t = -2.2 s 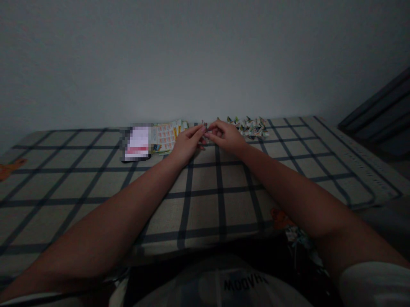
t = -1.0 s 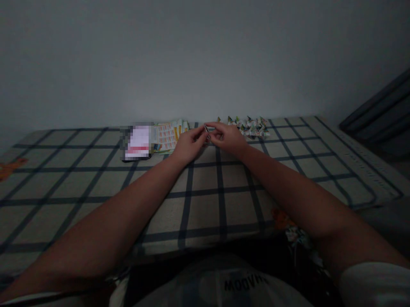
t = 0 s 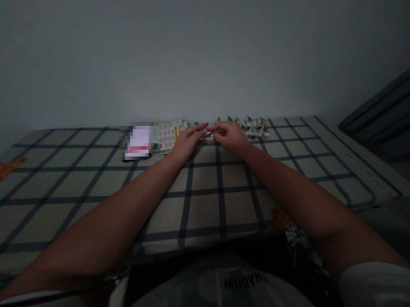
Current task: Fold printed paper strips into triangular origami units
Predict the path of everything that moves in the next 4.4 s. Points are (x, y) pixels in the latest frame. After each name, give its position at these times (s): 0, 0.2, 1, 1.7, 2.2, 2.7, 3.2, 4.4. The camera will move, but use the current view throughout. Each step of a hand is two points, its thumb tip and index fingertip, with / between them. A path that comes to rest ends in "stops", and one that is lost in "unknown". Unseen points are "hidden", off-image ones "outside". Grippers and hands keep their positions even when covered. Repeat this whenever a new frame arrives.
left hand: (207, 131)/(209, 125) (209, 131)/(207, 124) (206, 127)/(206, 132) (208, 127)/(206, 133) (207, 124)/(204, 132) stops
right hand: (214, 134)/(206, 132) (213, 134)/(205, 131) (204, 137)/(209, 142) (206, 137)/(214, 143) (204, 136)/(213, 144) (205, 134)/(212, 142) (206, 134)/(214, 142) (204, 134)/(210, 140)

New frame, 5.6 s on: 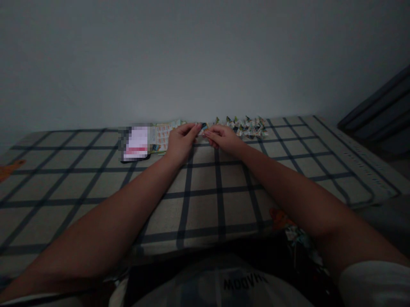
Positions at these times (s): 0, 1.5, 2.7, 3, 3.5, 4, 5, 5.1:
left hand: (203, 125)/(202, 132) (204, 130)/(204, 131) (209, 136)/(199, 127) (207, 133)/(196, 133) (205, 130)/(196, 124) (209, 131)/(206, 140) (215, 136)/(211, 142) (215, 137)/(212, 142)
right hand: (201, 132)/(208, 140) (203, 133)/(206, 132) (207, 123)/(213, 125) (209, 120)/(213, 123) (208, 119)/(213, 123) (208, 121)/(210, 126) (205, 127)/(213, 133) (206, 126)/(214, 133)

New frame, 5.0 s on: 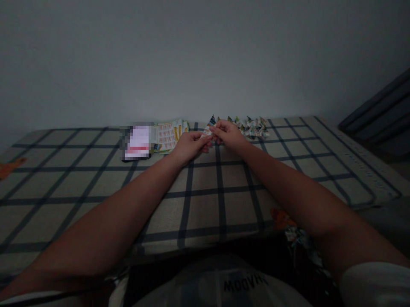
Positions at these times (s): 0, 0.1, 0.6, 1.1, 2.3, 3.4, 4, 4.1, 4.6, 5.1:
folded printed paper origami unit: (209, 128) (211, 127) (209, 129) (208, 138) (211, 138) (212, 135) (209, 133) (209, 133) (208, 131) (206, 131)
left hand: (216, 136)/(212, 142) (217, 137)/(213, 142) (215, 136)/(212, 142) (215, 141)/(214, 145) (214, 137)/(210, 140) (214, 136)/(209, 139) (213, 133)/(207, 138) (212, 131)/(208, 137) (210, 129)/(209, 131) (210, 135)/(203, 129)
right hand: (206, 126)/(215, 133) (207, 125)/(215, 133) (204, 129)/(216, 137) (206, 133)/(216, 144) (205, 121)/(215, 140) unknown

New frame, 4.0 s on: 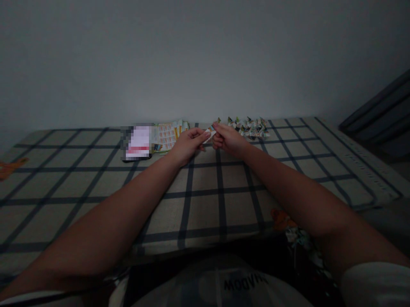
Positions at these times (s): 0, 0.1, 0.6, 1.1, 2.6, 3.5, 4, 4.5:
left hand: (214, 133)/(208, 139) (213, 132)/(208, 138) (211, 130)/(210, 131) (210, 135)/(203, 130) (211, 141)/(209, 127) (206, 142)/(209, 129) (209, 139)/(208, 127) (206, 141)/(207, 127)
right hand: (209, 117)/(217, 133) (208, 118)/(216, 132) (208, 120)/(216, 132) (206, 131)/(209, 133) (210, 139)/(211, 139) stops

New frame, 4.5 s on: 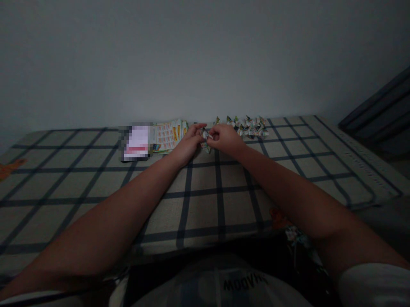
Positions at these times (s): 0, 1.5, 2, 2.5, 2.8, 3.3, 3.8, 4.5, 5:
left hand: (205, 140)/(206, 126) (203, 139)/(206, 129) (208, 135)/(206, 130) (206, 134)/(206, 131) (207, 135)/(207, 132) (206, 137)/(207, 134) stops
right hand: (210, 140)/(210, 141) (208, 138)/(208, 140) (209, 138)/(210, 139) (210, 137)/(211, 141) (211, 137)/(213, 140) (210, 136)/(212, 139) (206, 137)/(203, 134) stops

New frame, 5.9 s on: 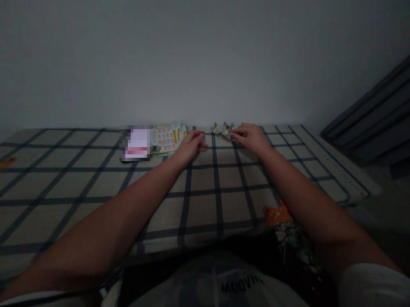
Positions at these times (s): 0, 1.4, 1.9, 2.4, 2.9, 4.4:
printed paper sheet with green and yellow border: (166, 139) (166, 139) (168, 136) (175, 135) (200, 129) (201, 128)
left hand: (203, 135)/(204, 134) (187, 139)/(182, 132) (186, 140)/(184, 130) (186, 134)/(186, 125) (204, 138)/(204, 128) (200, 130)/(197, 127)
right hand: (230, 134)/(228, 135) (204, 139)/(207, 140) (198, 147)/(198, 150) (196, 142)/(197, 149) (207, 127)/(208, 134) (207, 121)/(211, 124)

